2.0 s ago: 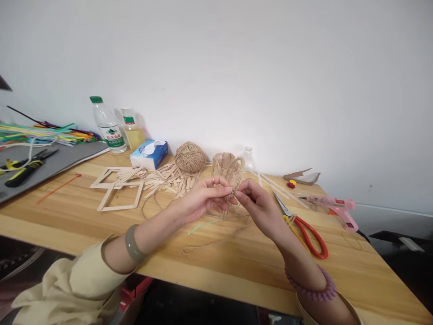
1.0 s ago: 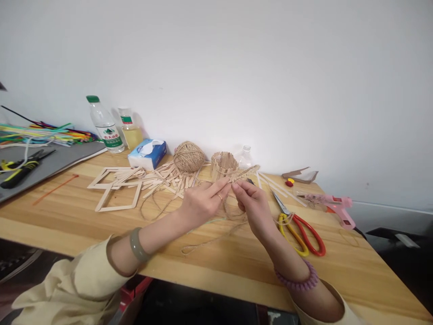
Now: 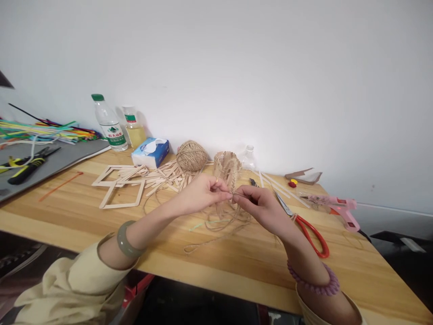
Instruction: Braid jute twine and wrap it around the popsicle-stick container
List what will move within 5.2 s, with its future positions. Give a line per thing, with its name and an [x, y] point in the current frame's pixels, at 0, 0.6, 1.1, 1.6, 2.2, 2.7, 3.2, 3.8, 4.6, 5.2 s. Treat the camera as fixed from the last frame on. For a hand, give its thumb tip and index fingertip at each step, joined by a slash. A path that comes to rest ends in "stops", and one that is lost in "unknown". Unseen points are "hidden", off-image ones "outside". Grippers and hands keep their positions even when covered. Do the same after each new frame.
braided jute twine strands: [231, 194] [223, 186] [230, 185] [226, 165] [230, 184] [237, 188] [243, 187] [237, 189] [234, 184] [235, 190]
left hand: [232, 196]/[229, 202] [225, 179]/[219, 183] [229, 182]/[226, 186] [164, 137]/[161, 142] [231, 180]/[228, 183] [240, 195]/[235, 203] [240, 190]/[234, 195] [236, 191]/[231, 193] [224, 192]/[234, 188] [234, 188]/[233, 184]
right hand: [234, 196]/[242, 209] [226, 202]/[222, 207] [238, 194]/[231, 184] [364, 168]/[373, 169] [249, 178]/[238, 174] [239, 180]/[235, 191] [248, 178]/[245, 185] [239, 188]/[243, 197] [233, 186]/[232, 196] [237, 190]/[241, 203]

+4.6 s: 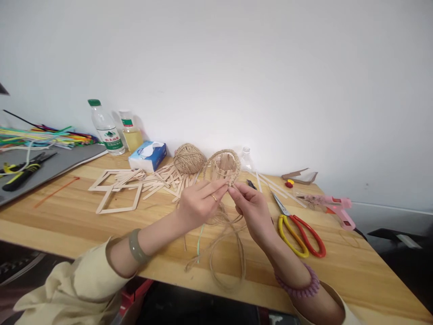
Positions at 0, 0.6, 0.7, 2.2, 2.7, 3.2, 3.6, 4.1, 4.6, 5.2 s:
braided jute twine strands: [229, 186] [230, 192] [231, 193] [227, 195] [236, 192] [235, 187] [231, 187] [239, 181] [238, 191] [227, 197]
left hand: [220, 194]/[230, 190] [230, 190]/[229, 186] [232, 193]/[231, 188] [228, 199]/[221, 206] [234, 196]/[228, 198] [223, 196]/[231, 193] [224, 195]/[229, 187] [192, 167]/[193, 165] [219, 191]/[220, 197] [226, 197]/[218, 209]
right hand: [228, 188]/[228, 197] [232, 191]/[237, 205] [232, 192]/[238, 205] [231, 195]/[226, 197] [240, 185]/[242, 197] [243, 181]/[243, 187] [233, 187]/[235, 201] [252, 180]/[253, 191] [245, 187]/[246, 197] [232, 200]/[240, 210]

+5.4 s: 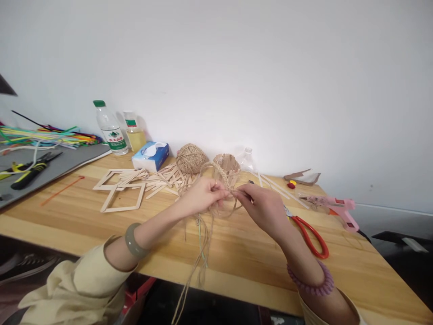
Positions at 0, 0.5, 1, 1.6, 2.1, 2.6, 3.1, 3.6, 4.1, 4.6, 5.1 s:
braided jute twine strands: [229, 192] [224, 189] [231, 192] [230, 193] [237, 191] [237, 194] [232, 187] [236, 186] [251, 184] [233, 190] [230, 195]
left hand: [230, 194]/[223, 204] [225, 179]/[220, 186] [232, 194]/[229, 201] [231, 191]/[227, 196] [238, 192]/[231, 198] [237, 198]/[235, 201] [227, 196]/[233, 186] [229, 199]/[235, 189] [192, 172]/[203, 169] [220, 215]/[237, 188] [227, 195]/[221, 206]
right hand: [236, 193]/[241, 199] [231, 202]/[228, 206] [230, 197]/[228, 202] [231, 195]/[231, 199] [241, 185]/[249, 206] [240, 188]/[247, 209] [233, 187]/[235, 198] [236, 185]/[239, 200] unknown

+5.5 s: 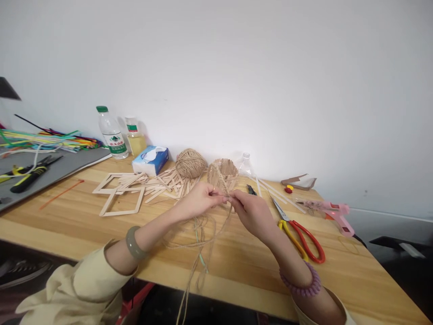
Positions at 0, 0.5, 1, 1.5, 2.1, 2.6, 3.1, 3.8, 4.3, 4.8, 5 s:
braided jute twine strands: [227, 198] [223, 192] [230, 193] [229, 195] [233, 194] [232, 192] [236, 198] [237, 190] [227, 200] [227, 200] [225, 191]
left hand: [228, 198]/[222, 206] [221, 185]/[223, 192] [228, 192]/[225, 199] [230, 194]/[226, 198] [229, 198]/[233, 197] [227, 195]/[233, 195] [231, 203]/[234, 204] [228, 202]/[234, 197] [226, 205]/[226, 212] [230, 202]/[221, 209] [224, 189]/[220, 197]
right hand: [231, 198]/[231, 204] [229, 203]/[222, 199] [239, 193]/[232, 192] [233, 195]/[229, 197] [235, 191]/[232, 197] [234, 191]/[236, 205] [243, 189]/[247, 203] [237, 190]/[238, 202] [227, 201]/[231, 214] [230, 200]/[234, 212] [233, 198]/[233, 204]

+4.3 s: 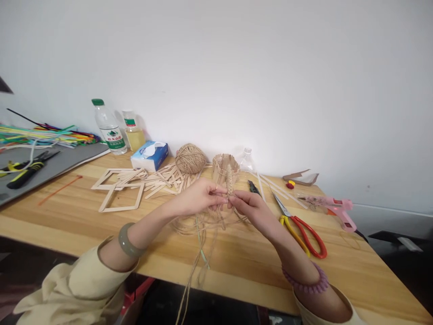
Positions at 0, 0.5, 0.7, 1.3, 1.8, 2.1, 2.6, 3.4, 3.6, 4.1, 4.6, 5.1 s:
braided jute twine strands: [229, 196] [229, 196] [227, 187] [205, 163] [194, 135] [180, 135] [243, 181] [248, 198] [245, 199] [237, 192] [233, 190] [233, 193]
left hand: [228, 200]/[228, 208] [232, 198]/[223, 204] [226, 184]/[222, 192] [166, 131]/[163, 135] [105, 91]/[102, 90] [156, 105]/[150, 102] [247, 192]/[238, 199] [251, 204]/[249, 216] [249, 206]/[246, 219] [240, 195]/[236, 206] [233, 192]/[228, 202] [235, 196]/[228, 203]
right hand: [229, 197]/[233, 210] [232, 196]/[236, 208] [235, 193]/[235, 199] [249, 193]/[254, 189] [310, 170]/[300, 165] [312, 190]/[305, 176] [248, 166]/[240, 181] [252, 167]/[250, 179] [248, 168]/[245, 180] [235, 197]/[230, 203] [238, 193]/[230, 199] [243, 197]/[232, 201]

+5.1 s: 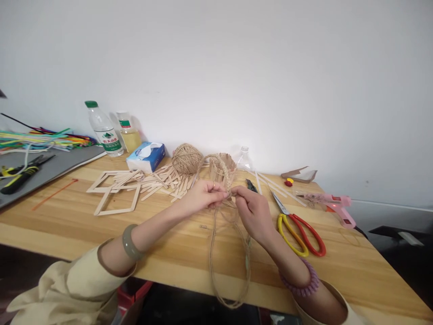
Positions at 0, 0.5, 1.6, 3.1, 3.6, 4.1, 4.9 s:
braided jute twine strands: [228, 192] [226, 191] [230, 191] [240, 201] [242, 199] [244, 203] [245, 198]
left hand: [230, 196]/[224, 203] [228, 193]/[219, 200] [189, 152]/[194, 154] [222, 174]/[222, 180] [228, 186]/[228, 191] [230, 184]/[232, 190] [226, 151]/[228, 154]
right hand: [239, 196]/[228, 201] [228, 194]/[228, 201] [255, 204]/[257, 214] [250, 196]/[248, 201] [240, 187]/[239, 192] [237, 184]/[232, 187] [256, 174]/[261, 185]

